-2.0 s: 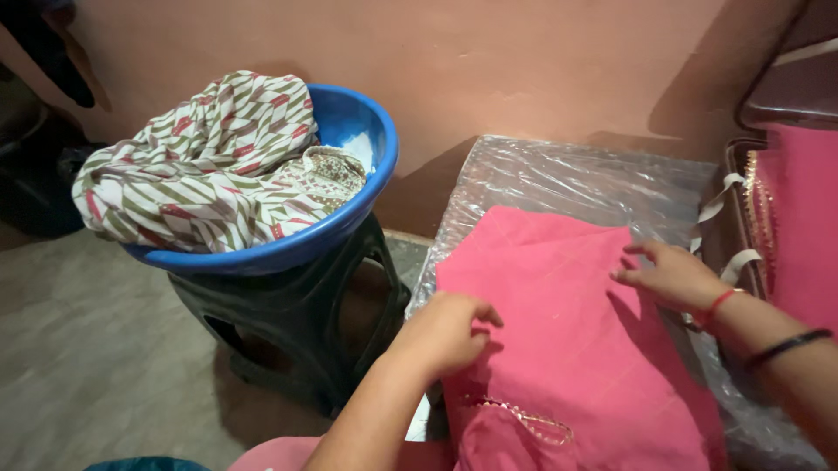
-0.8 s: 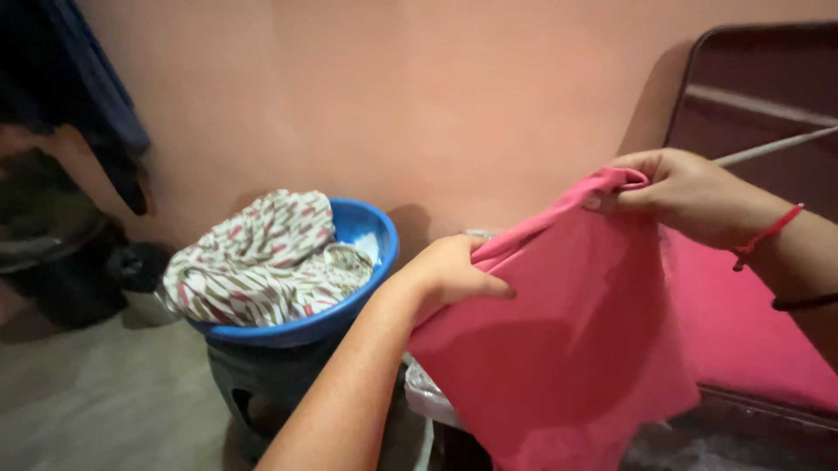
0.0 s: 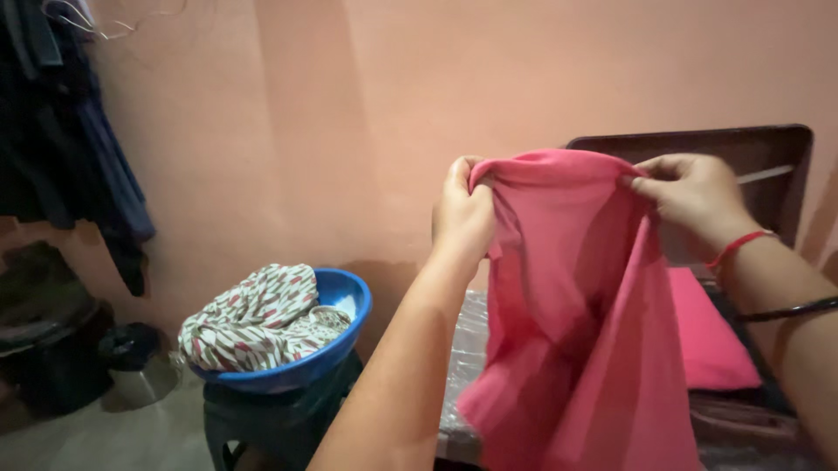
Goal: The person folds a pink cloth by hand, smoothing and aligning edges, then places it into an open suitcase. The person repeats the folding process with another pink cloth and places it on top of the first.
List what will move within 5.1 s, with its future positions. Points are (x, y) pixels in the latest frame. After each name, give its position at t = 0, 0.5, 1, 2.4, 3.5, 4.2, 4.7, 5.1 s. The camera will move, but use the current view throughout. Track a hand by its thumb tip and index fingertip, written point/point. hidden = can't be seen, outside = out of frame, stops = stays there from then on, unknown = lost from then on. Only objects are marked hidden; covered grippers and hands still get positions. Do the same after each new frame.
pink tunic top: (583, 321) (584, 332) (581, 353) (614, 385) (628, 418) (597, 425) (619, 408) (629, 350)
left hand: (484, 177)/(489, 172) (495, 168)/(501, 161) (536, 210)/(484, 176) (574, 447)/(549, 376) (617, 459)/(546, 329) (560, 277)/(558, 296) (586, 288)/(572, 248) (510, 196)/(497, 192)
right hand: (633, 179)/(633, 180) (595, 258)/(578, 253) (630, 247)/(602, 249) (658, 299)/(655, 289) (648, 311)/(628, 310) (710, 277)/(703, 281) (633, 286)/(633, 257) (740, 236)/(725, 219)

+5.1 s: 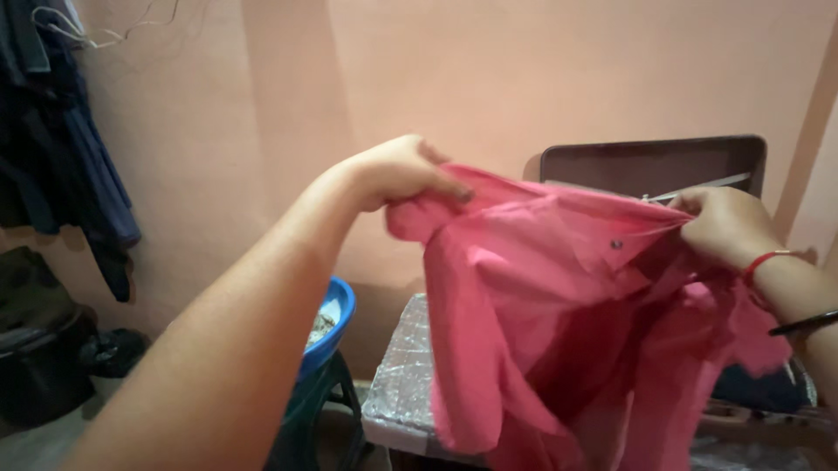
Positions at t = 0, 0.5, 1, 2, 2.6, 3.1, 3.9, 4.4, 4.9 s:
pink tunic top: (576, 327) (520, 353) (521, 302) (550, 368) (576, 385) (546, 388) (563, 387) (542, 357) (528, 331)
left hand: (473, 190)/(463, 187) (456, 122)/(465, 120) (459, 66)/(470, 60) (516, 292)/(535, 285) (585, 322)/(544, 267) (526, 285)/(532, 284) (505, 311)/(519, 294) (479, 234)/(485, 243) (542, 137)/(551, 143)
right hand: (684, 230)/(672, 215) (656, 219)/(649, 215) (521, 342)/(520, 332) (653, 193)/(633, 199) (593, 283)/(571, 286) (626, 279)/(629, 267) (636, 285)/(636, 287) (659, 248)/(663, 255) (513, 261)/(570, 212)

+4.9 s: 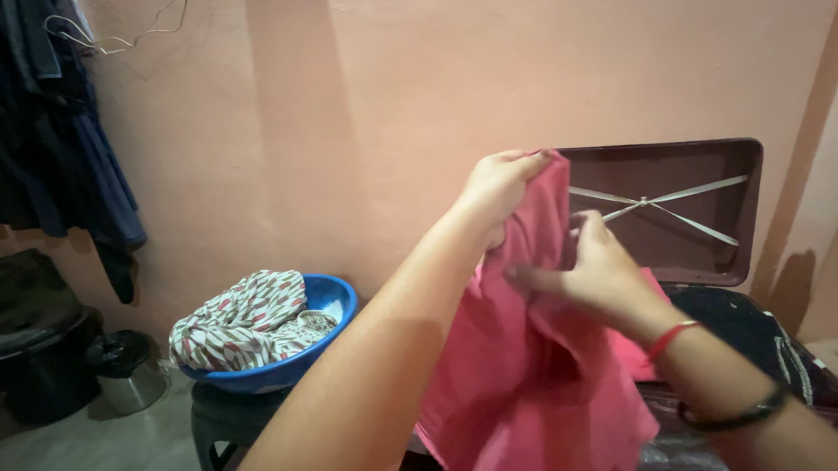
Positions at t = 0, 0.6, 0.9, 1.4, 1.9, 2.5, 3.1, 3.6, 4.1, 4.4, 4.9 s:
pink tunic top: (530, 340) (542, 325) (526, 309) (528, 303) (556, 269) (604, 260) (550, 286) (572, 265) (582, 382) (582, 440) (644, 399)
left hand: (544, 152)/(552, 158) (445, 214)/(442, 186) (349, 183)/(348, 178) (353, 128)/(357, 136) (537, 40)/(576, 57) (496, 283)/(477, 276) (390, 202)/(384, 173) (411, 151)/(473, 168) (439, 315)/(491, 320) (401, 343)/(458, 326) (454, 346)/(523, 359)
right hand: (516, 271)/(571, 225) (735, 196)/(721, 186) (799, 140)/(803, 129) (754, 157)/(723, 160) (553, 153)/(538, 129) (684, 78)/(681, 54) (772, 112)/(757, 114) (696, 216)/(664, 247) (725, 302)/(684, 322) (705, 351)/(676, 352) (720, 240)/(702, 255)

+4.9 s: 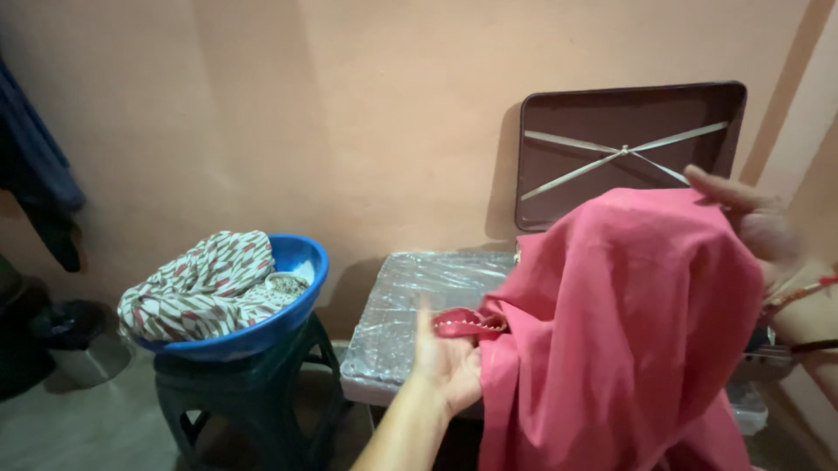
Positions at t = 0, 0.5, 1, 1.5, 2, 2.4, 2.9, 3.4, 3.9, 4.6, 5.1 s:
pink tunic top: (622, 340) (569, 299) (568, 256) (573, 233) (562, 220) (541, 213) (523, 212) (525, 207) (546, 212) (560, 223) (540, 197)
left hand: (429, 299)/(500, 309) (365, 180)/(387, 195) (384, 145)/(410, 151) (336, 103)/(356, 101) (302, 79)/(321, 71) (317, 107)/(332, 94) (285, 82)/(291, 97) (286, 57)/(303, 82) (293, 79)/(305, 72) (273, 58)/(295, 55) (271, 80)/(278, 61)
right hand: (706, 174)/(686, 191) (744, 150)/(720, 164) (738, 82)/(714, 97) (769, 87)/(743, 105) (800, 47)/(769, 68) (802, 41)/(774, 42) (775, 41)/(770, 49) (806, 35)/(789, 44) (791, 87)/(770, 96) (768, 93)/(759, 102) (821, 48)/(796, 34)

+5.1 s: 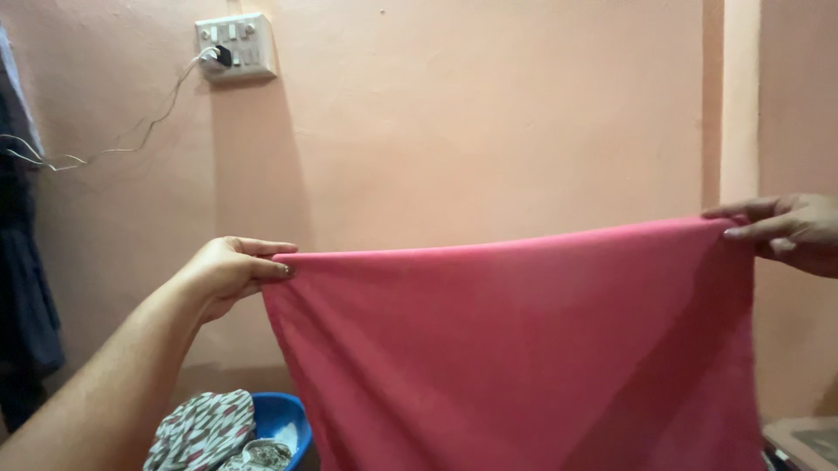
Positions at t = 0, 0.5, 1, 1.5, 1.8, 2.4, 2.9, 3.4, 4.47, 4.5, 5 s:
pink tunic top: (524, 360) (525, 339) (590, 293) (555, 321) (560, 347) (515, 346) (484, 324) (536, 327) (496, 371) (494, 371) (529, 306)
left hand: (286, 269)/(294, 251) (283, 262)/(289, 250) (279, 195)/(290, 189) (529, 160)/(540, 151) (546, 176)/(550, 172) (480, 174)/(476, 167) (402, 182)/(395, 176) (375, 209)/(372, 196) (350, 229)/(364, 214) (350, 230)/(363, 213) (391, 197)/(398, 190)
right hand: (730, 229)/(709, 216) (742, 219)/(726, 207) (726, 154)/(715, 143) (559, 142)/(546, 137) (565, 157)/(555, 150) (572, 291)/(522, 231) (584, 313)/(598, 305) (624, 184)/(626, 177) (603, 228)/(595, 219) (601, 229)/(594, 220) (627, 154)/(642, 157)

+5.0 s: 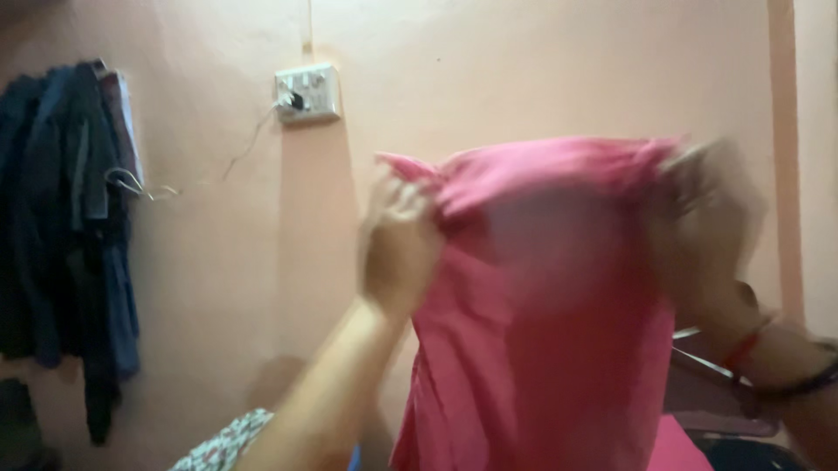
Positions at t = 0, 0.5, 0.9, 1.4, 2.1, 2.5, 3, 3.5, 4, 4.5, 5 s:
pink tunic top: (543, 314) (539, 312) (516, 349) (496, 351) (479, 348) (485, 413) outside outside outside outside outside
left hand: (431, 217)/(437, 212) (412, 203)/(415, 193) (407, 255)/(414, 256) (392, 253)/(399, 238) (412, 223)/(412, 217) (417, 409)/(418, 404) outside outside outside outside outside
right hand: (631, 189)/(644, 193) (639, 177)/(653, 180) (604, 248)/(605, 244) (577, 237)/(567, 217) (571, 236)/(566, 228) (572, 427)/(568, 419) outside outside outside outside outside

